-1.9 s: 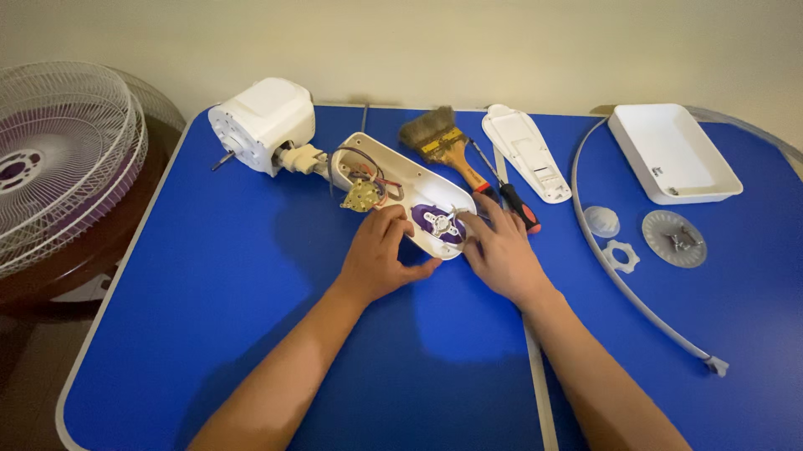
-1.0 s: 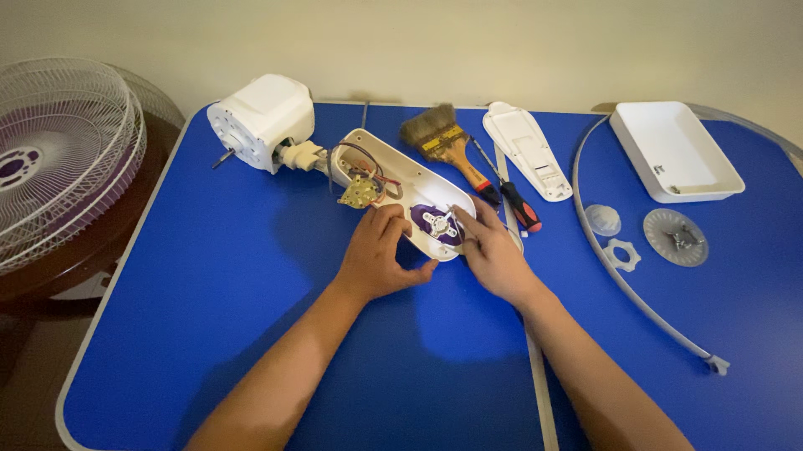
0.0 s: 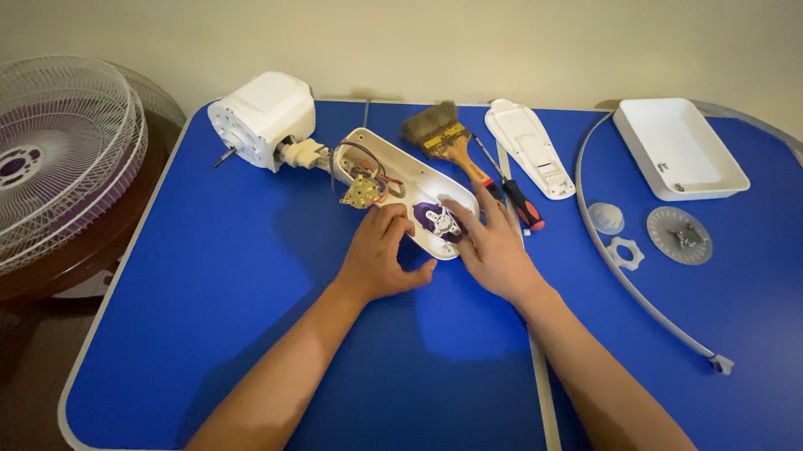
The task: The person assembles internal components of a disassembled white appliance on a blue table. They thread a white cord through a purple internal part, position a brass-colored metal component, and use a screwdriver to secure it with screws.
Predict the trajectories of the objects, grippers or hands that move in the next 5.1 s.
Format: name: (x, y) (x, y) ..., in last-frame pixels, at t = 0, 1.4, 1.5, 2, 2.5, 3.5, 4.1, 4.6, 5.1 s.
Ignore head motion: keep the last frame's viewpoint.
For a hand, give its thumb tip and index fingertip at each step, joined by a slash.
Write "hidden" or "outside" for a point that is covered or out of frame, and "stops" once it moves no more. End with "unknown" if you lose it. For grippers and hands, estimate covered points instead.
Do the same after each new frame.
thin white pull cord: (448, 224) (448, 223) (448, 221) (448, 224) (451, 224) (446, 218) (462, 230) (468, 239) (481, 228)
left hand: (431, 262)/(409, 233) (424, 262)/(407, 234) (425, 261)/(408, 233) (424, 265)/(408, 232) (426, 259)/(409, 232) (425, 261)/(411, 231) (422, 246)/(411, 229) stops
right hand: (463, 240)/(446, 201) (469, 237)/(457, 211) (471, 236)/(458, 211) (465, 239)/(450, 202) (467, 239)/(457, 204) (455, 242)/(439, 223) (481, 231)/(481, 210) (475, 260)/(479, 218) (506, 247)/(492, 227)

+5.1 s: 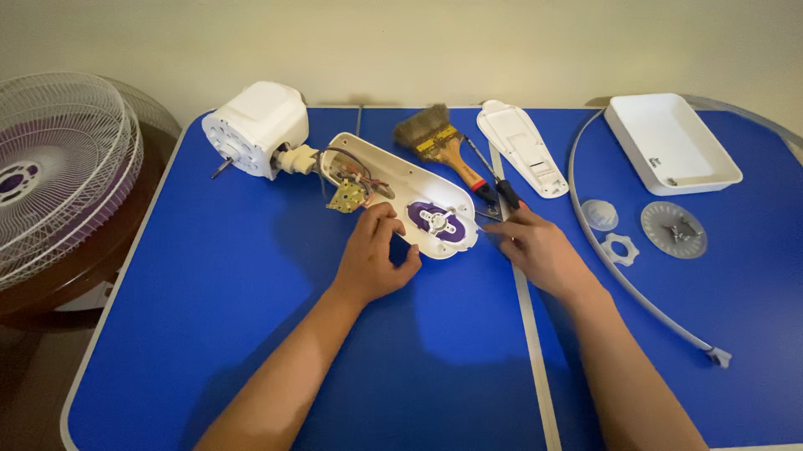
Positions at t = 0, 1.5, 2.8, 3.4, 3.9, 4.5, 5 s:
thin white pull cord: (477, 228) (474, 228) (510, 248) (507, 247) (496, 243) (500, 250) (500, 251)
right hand: (502, 246)/(487, 227) (478, 234)/(483, 211) (512, 214)/(528, 217) (501, 205)/(501, 200) (490, 218)/(492, 210) (490, 221)/(487, 206) (493, 225)/(496, 218)

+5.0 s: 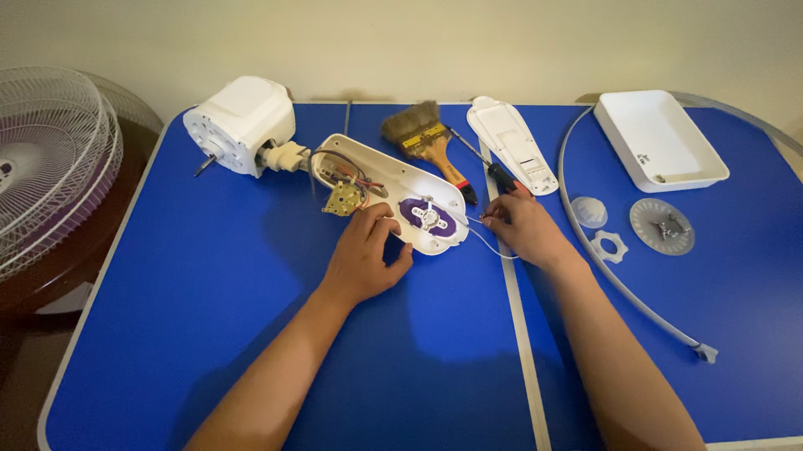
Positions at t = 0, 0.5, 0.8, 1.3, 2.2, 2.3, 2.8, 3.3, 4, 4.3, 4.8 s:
thin white pull cord: (493, 249) (492, 250) (492, 248) (491, 248) (462, 231) (452, 233) (513, 242) stops
right hand: (486, 223)/(489, 216) (485, 226)/(488, 221) (486, 222)/(482, 213) (486, 224)/(483, 217) (462, 216)/(456, 207) (456, 214)/(447, 209) (440, 219)/(436, 210) (436, 215)/(437, 210) (429, 225)/(434, 214) stops

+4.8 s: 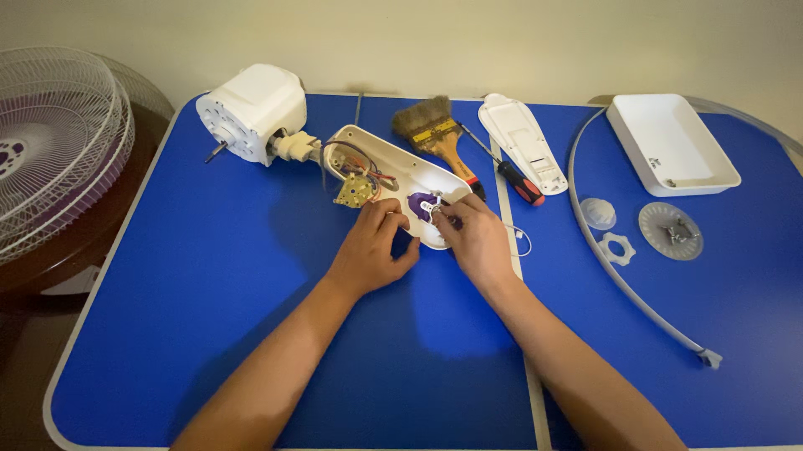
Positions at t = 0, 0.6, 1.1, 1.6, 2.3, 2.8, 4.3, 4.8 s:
right hand: (435, 217)/(441, 214) (436, 215)/(439, 210) (441, 216)/(440, 208) (437, 217)/(440, 213) (522, 233)/(520, 228) (520, 237)/(519, 230) (458, 234)/(457, 224) (451, 231)/(456, 228)

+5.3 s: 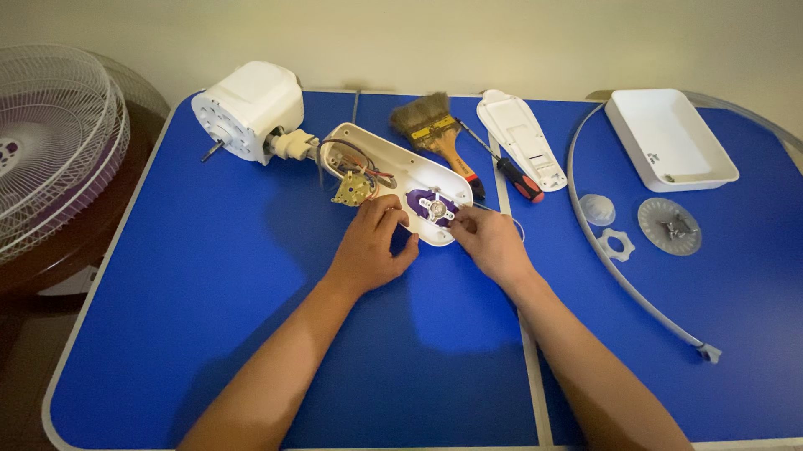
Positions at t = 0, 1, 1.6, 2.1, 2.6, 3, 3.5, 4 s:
thin white pull cord: (516, 223) (492, 210) (512, 220) stops
right hand: (451, 227)/(454, 223) (454, 222)/(456, 221) (437, 224)/(445, 223) (443, 224)/(447, 219) (445, 250)/(433, 232) (437, 257)/(433, 237) (444, 242)/(434, 231) (455, 231)/(450, 224)

